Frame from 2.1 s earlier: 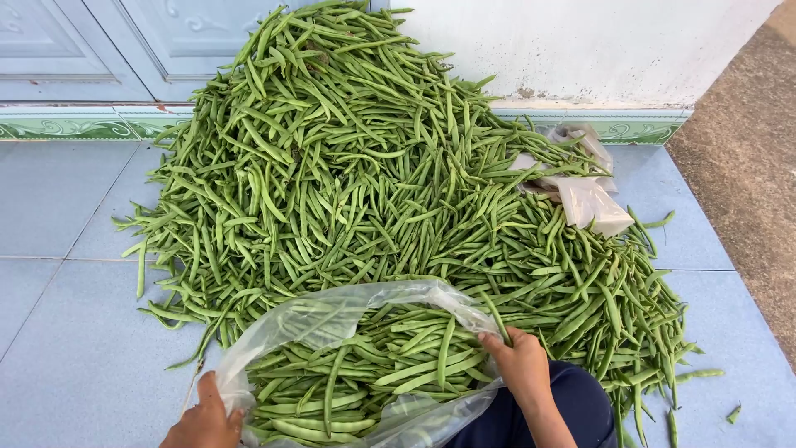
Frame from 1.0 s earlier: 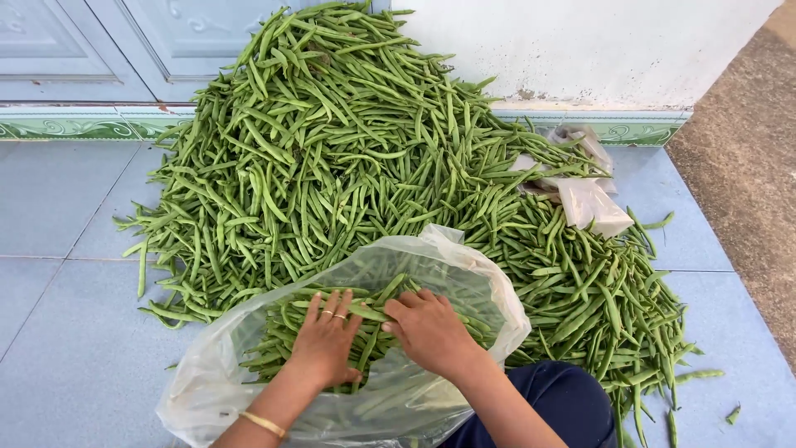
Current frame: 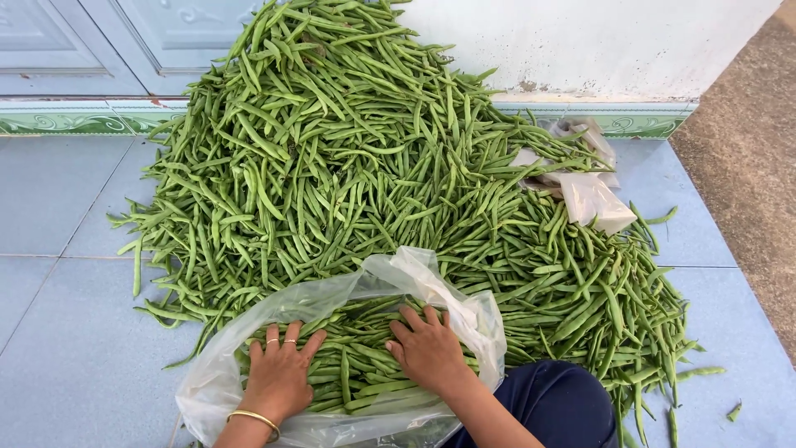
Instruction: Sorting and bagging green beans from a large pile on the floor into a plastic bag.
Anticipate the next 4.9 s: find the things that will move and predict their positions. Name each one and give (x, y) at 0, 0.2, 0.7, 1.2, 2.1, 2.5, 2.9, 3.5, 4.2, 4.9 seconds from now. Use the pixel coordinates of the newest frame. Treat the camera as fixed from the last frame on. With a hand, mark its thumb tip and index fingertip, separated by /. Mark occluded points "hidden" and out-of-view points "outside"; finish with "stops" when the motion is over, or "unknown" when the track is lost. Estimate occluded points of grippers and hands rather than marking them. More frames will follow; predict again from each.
bunch of green beans: hidden hidden hidden hidden hidden hidden hidden (372, 243) (355, 232) (335, 224)
bunch of green beans: hidden hidden hidden hidden hidden hidden hidden (403, 243) (416, 233) (409, 256)
left hand: (300, 384)/(318, 331) (303, 383)/(319, 328) (301, 388)/(318, 334) (332, 306)/(335, 268) (333, 314)/(333, 313) (365, 271)/(364, 267) (356, 256)/(354, 239) (373, 252)/(372, 244) (369, 224)/(361, 230) (349, 218)/(350, 225)
right hand: (389, 342)/(396, 324) (389, 341)/(405, 318) (401, 348)/(415, 334) (376, 295)/(372, 261) (447, 258)/(444, 252) (429, 228)/(422, 225) (405, 273)/(397, 260) (420, 256)/(418, 246) (411, 238)/(418, 241) (416, 264)/(411, 260)

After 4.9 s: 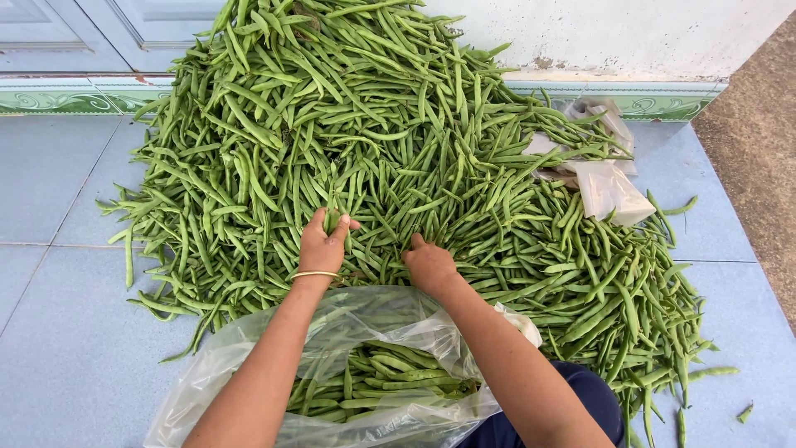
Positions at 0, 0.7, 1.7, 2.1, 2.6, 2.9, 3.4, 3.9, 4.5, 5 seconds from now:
bunch of green beans: (331, 224) (367, 252) (331, 275) (366, 252) (273, 250) (246, 318) (246, 316) (265, 314) (317, 325) (299, 330)
bunch of green beans: (410, 254) (438, 235) (440, 206) (492, 221) (451, 194) (442, 215) (437, 193) (382, 215) (390, 235) (390, 177)
left hand: (346, 218)/(347, 224) (379, 258)/(375, 260) (334, 286)/(333, 286) (372, 255)/(368, 246) (261, 223)/(262, 220) (213, 279)/(228, 287) (223, 275)/(238, 270) (263, 284)/(269, 278) (317, 292)/(321, 291) (297, 298)/(302, 296)
right hand: (418, 263)/(413, 258) (433, 248)/(441, 239) (434, 214)/(437, 219) (478, 206)/(466, 213) (447, 190)/(453, 194) (436, 198)/(436, 204) (420, 181)/(424, 173) (373, 219)/(378, 216) (380, 234)/(384, 221) (381, 189)/(396, 162)

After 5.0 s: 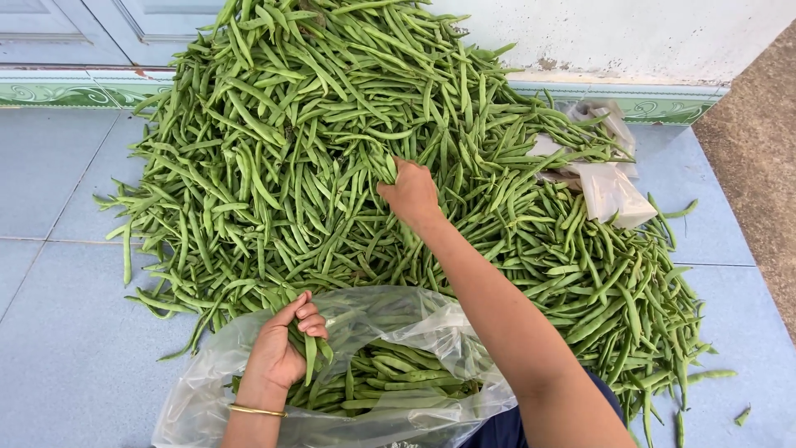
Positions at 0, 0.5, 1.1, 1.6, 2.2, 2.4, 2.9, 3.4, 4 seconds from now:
bunch of green beans: (301, 330) (298, 328) (289, 326) (301, 332) (299, 332) (299, 331) (298, 330) (337, 254) (340, 229)
bunch of green beans: (393, 177) (406, 214) (356, 260) (427, 233) (358, 209) (400, 226) (421, 235) (430, 230) (455, 244)
left hand: (299, 297)/(305, 295) (296, 294)/(300, 293) (283, 293)/(287, 291) (296, 295)/(301, 296) (290, 294)/(296, 292) (290, 293)/(297, 293) (292, 293)/(298, 293) (357, 252)/(357, 254) (356, 232)/(357, 229)
right hand: (385, 188)/(399, 162) (397, 217)/(398, 219) (353, 266)/(361, 268) (415, 249)/(416, 252) (354, 222)/(353, 222) (377, 239)/(376, 233) (409, 242)/(410, 235) (402, 228)/(410, 218) (441, 239)/(435, 232)

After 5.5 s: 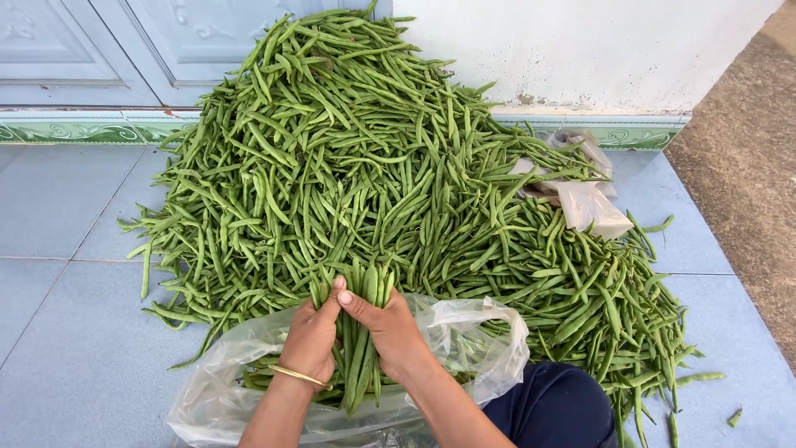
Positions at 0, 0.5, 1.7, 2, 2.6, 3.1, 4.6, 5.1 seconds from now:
large clear plastic bag: (351, 378) (351, 378) (360, 365) (359, 365) (351, 360) (351, 360) (351, 360) (353, 373)
bunch of green beans: (331, 317) (338, 342) (311, 354) hidden hidden hidden hidden hidden
bunch of green beans: (366, 326) (363, 348) (366, 354) hidden hidden hidden hidden hidden
handful of green beans: hidden hidden hidden hidden hidden (176, 320) (205, 319) (209, 320)
left hand: (338, 285)/(353, 289) (320, 281)/(370, 296) (234, 346)/(274, 297) (221, 371)/(254, 340) (236, 315)/(230, 314) (188, 334)/(186, 314) (213, 322)/(205, 323) (227, 321)/(222, 335)
right hand: (345, 298)/(344, 289) (330, 355)/(335, 317) (288, 387)/(273, 329) (278, 413)/(269, 352) (346, 407)/(346, 385) (347, 406)/(350, 389) (353, 312)/(353, 308) (356, 341)/(367, 331)

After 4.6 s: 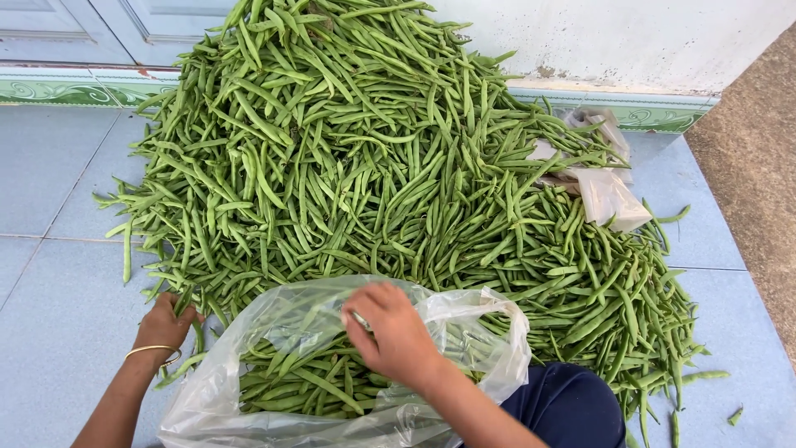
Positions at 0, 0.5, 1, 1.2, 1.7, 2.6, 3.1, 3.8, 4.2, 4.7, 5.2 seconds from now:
handful of green beans: (182, 306) (186, 305) (185, 304) (202, 312) (185, 306) (182, 283) (207, 285) (195, 272) (197, 283) (200, 286) (290, 229)
small bunch of green beans: hidden hidden hidden hidden hidden hidden hidden hidden (396, 197) (374, 219) (373, 217)
left hand: (191, 310)/(182, 310) (206, 306)/(201, 321) (203, 308)/(204, 311) (231, 314)/(208, 325) (205, 313)/(193, 322) (158, 250)/(168, 261) (203, 252)/(218, 250) (178, 246)/(194, 257) (173, 258)/(192, 267) (184, 260)/(201, 271) (309, 240)/(304, 245)
right hand: (347, 317)/(347, 312) (349, 339)/(359, 327) (270, 281)/(264, 286) (241, 314)/(263, 297) (286, 268)/(290, 266) (341, 246)/(340, 241) (276, 290)/(279, 292) (406, 195)/(398, 189) (403, 205)/(401, 197) (382, 223)/(386, 226) (383, 219)/(384, 222)

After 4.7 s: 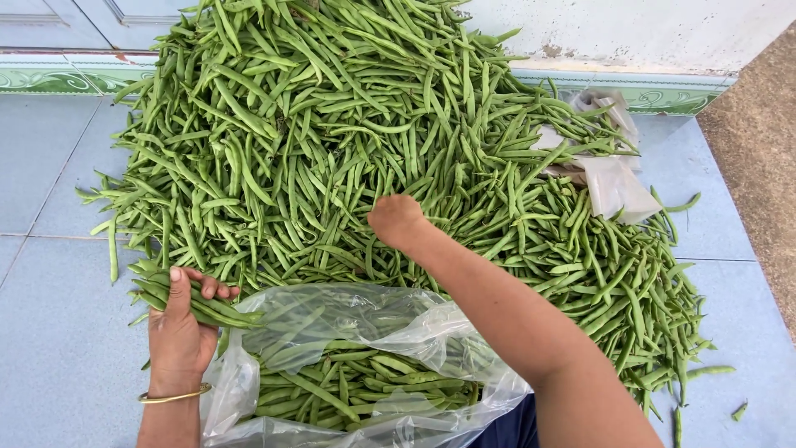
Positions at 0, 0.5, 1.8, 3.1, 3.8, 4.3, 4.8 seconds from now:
handful of green beans: (193, 299) (290, 231) (327, 223) (281, 241) (264, 241) (214, 278) (219, 286)
small bunch of green beans: (379, 218) (378, 214) (390, 161) (354, 198) (395, 222) (378, 209) (368, 223)
left hand: (175, 271)/(194, 282) (310, 243)/(305, 247) (347, 228)/(338, 224) (283, 218)/(280, 222) (275, 210)/(271, 207) (210, 251)/(216, 245) (239, 261)/(236, 255)
right hand: (387, 222)/(392, 224) (388, 216)/(390, 219) (394, 174)/(399, 169) (347, 202)/(357, 204) (374, 216)/(371, 209) (375, 210)/(380, 217) (375, 226)/(378, 229)

